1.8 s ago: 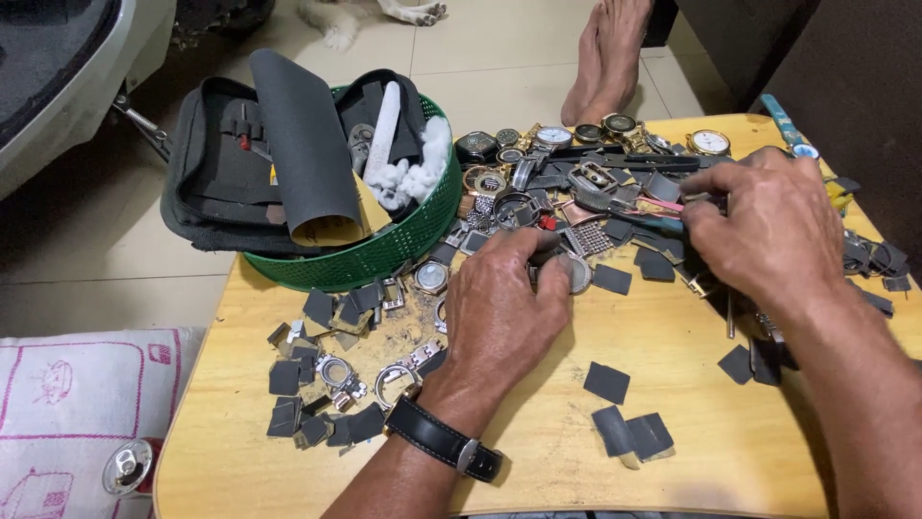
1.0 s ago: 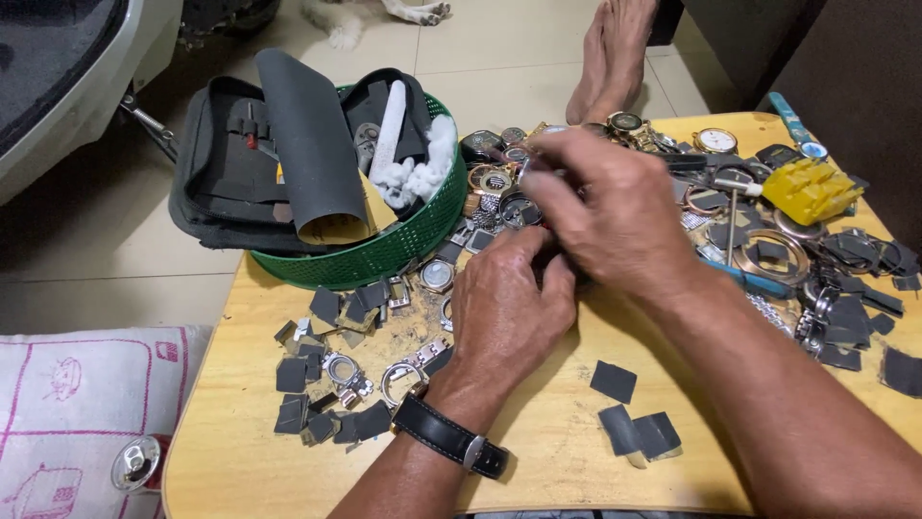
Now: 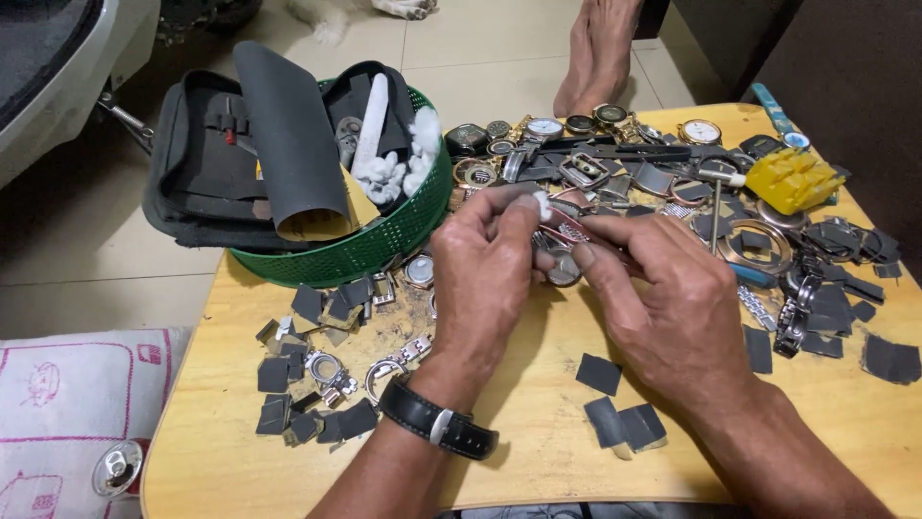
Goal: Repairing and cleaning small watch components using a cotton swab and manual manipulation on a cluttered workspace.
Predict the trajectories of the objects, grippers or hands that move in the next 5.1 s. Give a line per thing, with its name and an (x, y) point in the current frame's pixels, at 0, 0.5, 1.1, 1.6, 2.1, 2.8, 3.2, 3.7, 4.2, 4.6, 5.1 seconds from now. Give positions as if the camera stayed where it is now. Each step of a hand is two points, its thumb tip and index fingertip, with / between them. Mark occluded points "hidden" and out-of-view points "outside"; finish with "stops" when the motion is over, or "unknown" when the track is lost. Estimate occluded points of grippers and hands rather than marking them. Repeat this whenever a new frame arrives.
pink tweezers: (579, 231) (800, 202) (835, 195) (782, 204) (740, 211) (731, 208) (667, 206) (642, 205) (682, 165) (675, 175) (666, 190)
small white cotton wad: (540, 205) (765, 176) (809, 167) (748, 173) (710, 182) (700, 179) (634, 179) (608, 178) (652, 146) (644, 155) (636, 168)
dark-dial watch with metal bracelet: (795, 310) (806, 289) (817, 268) (738, 233) (626, 270) (645, 292) (646, 296) (657, 314) (591, 278) (582, 244) (558, 273)
blue and grey toothbrush: (738, 271) (738, 271) (738, 271) (718, 301) (633, 313) (654, 351) (654, 351) (639, 288) (664, 244) (656, 245) (646, 251)
left hand: (534, 214)/(536, 197) (715, 249)/(705, 281) (795, 293)/(768, 308) (717, 239)/(698, 189) (628, 205)/(628, 200) (635, 302)/(626, 306) (604, 276)/(579, 226) (637, 278)/(619, 253) (630, 268)/(621, 264) (579, 266)/(591, 207) (579, 285)/(582, 260)
right hand: (587, 253)/(586, 230) (822, 224)/(829, 211) (858, 221)/(865, 215) (804, 225)/(813, 211) (762, 232)/(769, 221) (752, 226)/(761, 216) (680, 230)/(684, 215) (658, 233)/(656, 215) (705, 183)/(704, 175) (697, 193)/(700, 184) (684, 213)/(687, 200)

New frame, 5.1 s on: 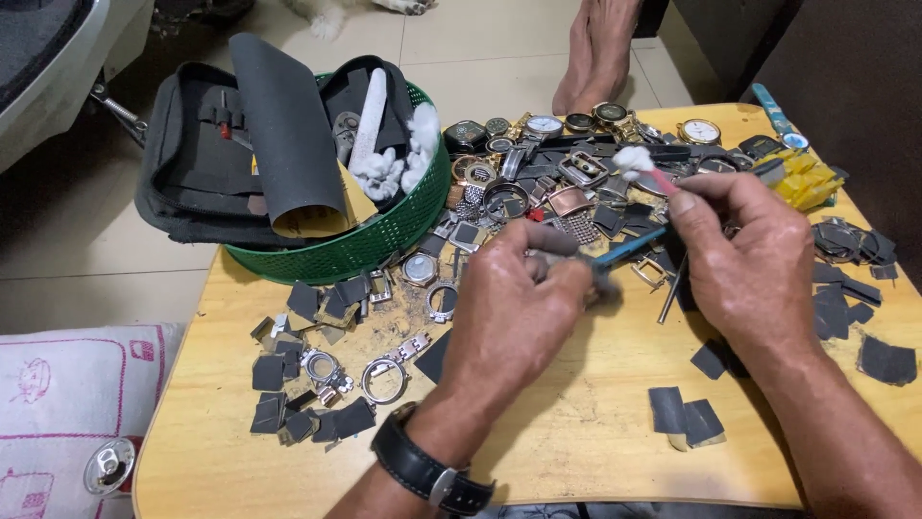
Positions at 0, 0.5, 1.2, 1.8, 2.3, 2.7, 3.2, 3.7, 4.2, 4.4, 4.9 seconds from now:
pink tweezers: (664, 183) (660, 195) (647, 210) (625, 225) (635, 231) (629, 227) (635, 215) (627, 210) (614, 222) (611, 230) (610, 232)
small white cotton wad: (634, 160) (627, 171) (609, 183) (598, 201) (591, 207) (593, 209) (599, 198) (593, 195) (580, 208) stops
dark-dial watch with metal bracelet: (555, 264) (546, 265) (568, 277) (582, 251) (569, 258) (589, 262) (592, 218) (589, 214) (580, 226) stops
blue and grey toothbrush: (644, 242) (719, 208) stops
left hand: (576, 277)/(578, 252) (557, 273)/(569, 258) (565, 310)/(563, 312) (591, 205)/(602, 215) (581, 208)/(580, 240) (574, 201)/(584, 217) (588, 232)/(589, 199) (587, 242)/(607, 227) (558, 213)/(594, 220) (556, 216)/(584, 230) (567, 213)/(590, 245)
right hand: (681, 206)/(684, 194) (679, 212)/(682, 199) (665, 230)/(666, 214) (644, 243)/(641, 233) (639, 253)/(646, 227) (642, 248)/(642, 228) (653, 234)/(654, 221) (645, 228)/(649, 215) (635, 241)/(634, 224) (624, 252)/(627, 231) (628, 249)/(624, 239)

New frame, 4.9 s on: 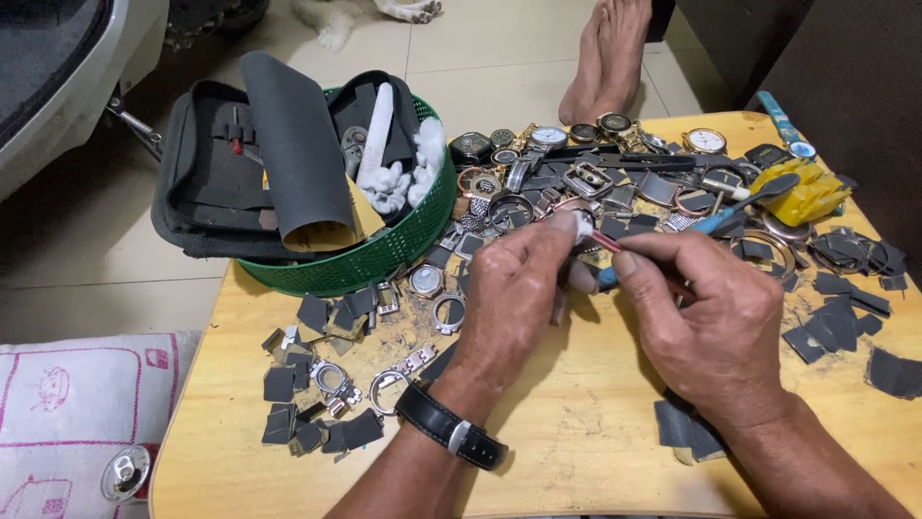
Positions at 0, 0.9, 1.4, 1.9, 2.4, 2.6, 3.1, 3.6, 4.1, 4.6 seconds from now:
pink tweezers: (609, 244) (615, 251) (622, 231) (618, 232) (614, 243) (612, 249) (610, 238) (629, 231) (614, 237) (632, 230)
small white cotton wad: (581, 225) (587, 235) (590, 217) (586, 220) (582, 227) (580, 234) (577, 223) (597, 217) (580, 223) (600, 217)
dark-dial watch with metal bracelet: (579, 245) (583, 251) (583, 233) (582, 236) (577, 252) (578, 257) (577, 240) (577, 228) (581, 240) (582, 227)
left hand: (567, 227)/(590, 257) (571, 233)/(576, 283) (571, 250)/(592, 262) (571, 250)/(593, 235) (561, 229)/(579, 263) (559, 229)/(579, 271) (570, 246)/(590, 253) stops
right hand: (627, 261)/(624, 251) (628, 271)/(624, 255) (646, 247)/(642, 235) (640, 249)/(637, 235) (634, 268)/(633, 245) (630, 268)/(624, 255) (633, 256)/(626, 245) (649, 246)/(647, 234) (637, 255)/(636, 240) (650, 246)/(651, 233)

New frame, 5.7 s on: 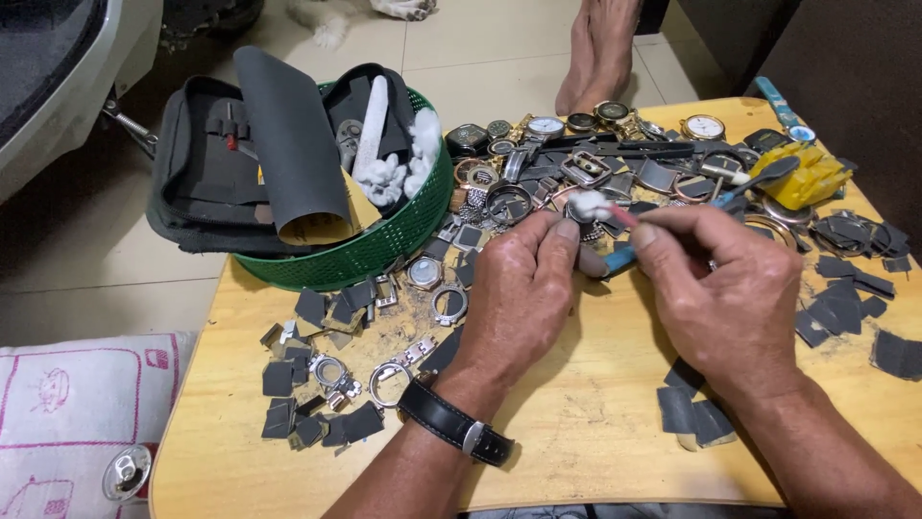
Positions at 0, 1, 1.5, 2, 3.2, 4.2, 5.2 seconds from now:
pink tweezers: (625, 218) (624, 221) (616, 224) (625, 218) (612, 230) (603, 243) (621, 223)
dark-dial watch with metal bracelet: (581, 215) (577, 234) (578, 235) (574, 216) (578, 246) (583, 245) (585, 231)
left hand: (572, 232)/(593, 249) (557, 217)/(582, 244) (552, 212)/(592, 218) (563, 222)/(583, 249) (573, 240)/(581, 249) (569, 208)/(599, 232) (563, 215)/(578, 262)
right hand: (643, 233)/(644, 221) (640, 244)/(640, 218) (633, 249)/(630, 227) (647, 236)/(642, 220) (635, 263)/(629, 236) (625, 261)/(618, 246) (640, 251)/(637, 230)

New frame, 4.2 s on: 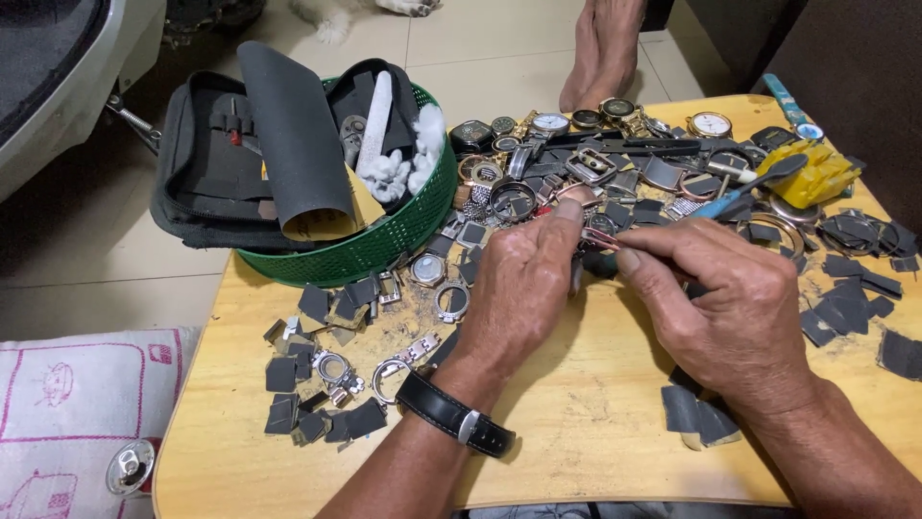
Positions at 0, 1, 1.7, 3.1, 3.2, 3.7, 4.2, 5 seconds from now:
pink tweezers: (605, 242) (624, 223) (624, 218) (623, 215) (622, 214) (628, 215) (628, 208) (617, 213)
small white cotton wad: hidden (589, 212) (594, 203) (592, 200) (591, 196) (596, 199) (597, 191) (587, 196)
dark-dial watch with metal bracelet: (585, 245) (587, 230) (581, 218) (589, 220) (587, 217) (584, 216) (589, 212) (594, 216)
left hand: (572, 208)/(601, 232) (565, 215)/(580, 262) (567, 235)/(580, 263) (571, 234)/(600, 233) (572, 233)/(598, 244) (566, 229)/(593, 241) (573, 232)/(597, 210) (580, 236)/(604, 254)
right hand: (627, 261)/(620, 246) (643, 251)/(640, 229) (646, 236)/(640, 223) (643, 232)/(639, 216) (640, 232)/(638, 215) (644, 236)/(645, 218) (647, 227)/(647, 208) (638, 235)/(637, 218)

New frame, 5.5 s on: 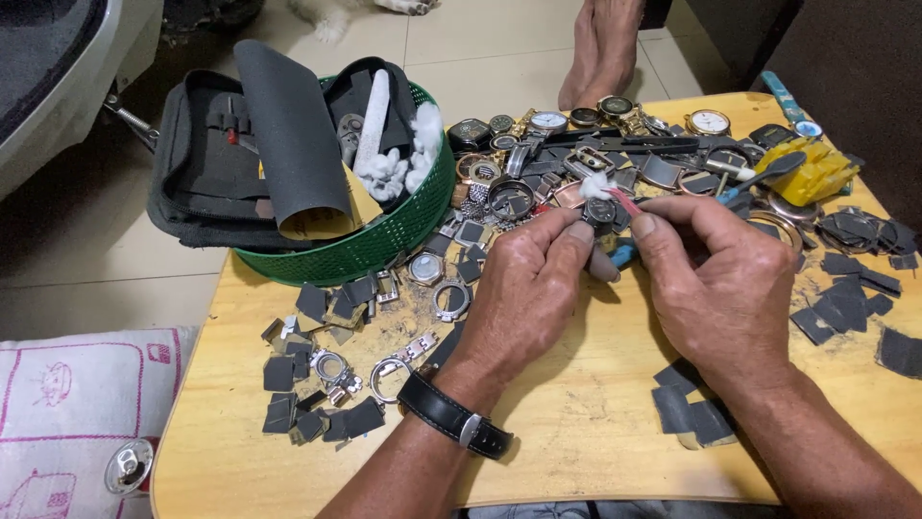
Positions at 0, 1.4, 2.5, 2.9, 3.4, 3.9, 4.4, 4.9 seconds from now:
pink tweezers: (627, 203) (613, 226) (624, 230) (610, 233) (625, 212) (622, 212) (607, 229) (634, 208)
small white cotton wad: (596, 186) (578, 200) (580, 214) (578, 221) (594, 198) (592, 195) (575, 216) (608, 193)
dark-dial watch with metal bracelet: (599, 212) (587, 232) (573, 247) (575, 247) (590, 218) (593, 218) (586, 242) (585, 210)
left hand: (583, 235)/(611, 229) (570, 206)/(592, 228) (564, 215)/(576, 241) (560, 222)/(578, 244) (576, 237)/(594, 251) (582, 239)/(602, 247) (564, 236)/(568, 209) (565, 234)/(593, 200)
right hand: (647, 225)/(648, 208) (633, 250)/(629, 224) (636, 251)/(640, 227) (632, 252)/(625, 240) (647, 229)/(643, 215) (644, 229)/(641, 216) (632, 248)/(626, 235) (656, 227)/(655, 213)

